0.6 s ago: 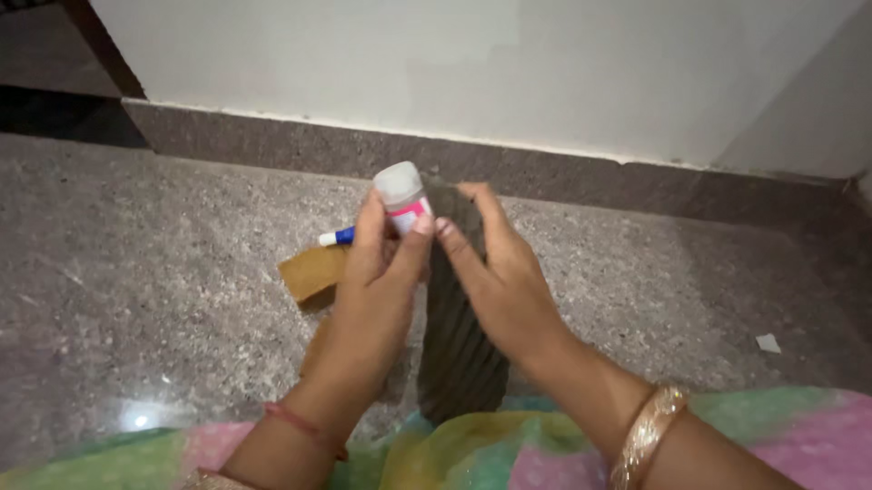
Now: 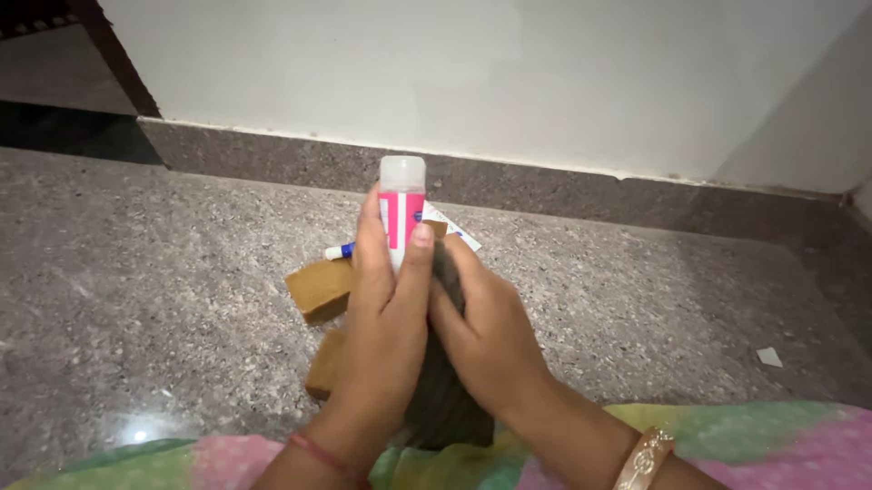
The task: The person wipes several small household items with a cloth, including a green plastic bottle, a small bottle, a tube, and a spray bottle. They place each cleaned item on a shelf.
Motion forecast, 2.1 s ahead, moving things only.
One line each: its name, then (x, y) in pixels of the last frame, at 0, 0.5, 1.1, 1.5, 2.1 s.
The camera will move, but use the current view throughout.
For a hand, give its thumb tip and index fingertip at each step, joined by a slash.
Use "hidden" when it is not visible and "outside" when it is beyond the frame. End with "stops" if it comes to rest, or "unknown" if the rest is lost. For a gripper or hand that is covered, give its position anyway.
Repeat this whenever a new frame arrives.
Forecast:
pink and white bottle with clear cap: (402, 215) (421, 221) hidden hidden (439, 237)
dark olive ribbed cloth: (441, 361) (463, 330) (455, 336) (476, 323) (464, 301)
left hand: (413, 226)/(391, 177) (434, 235)/(409, 191) (481, 271)/(460, 223) (490, 326)/(497, 273) (465, 249)/(438, 188)
right hand: (420, 278)/(423, 246) (503, 196)/(488, 209) (521, 183)/(493, 190) (516, 196)/(492, 209) (491, 224)/(477, 175)

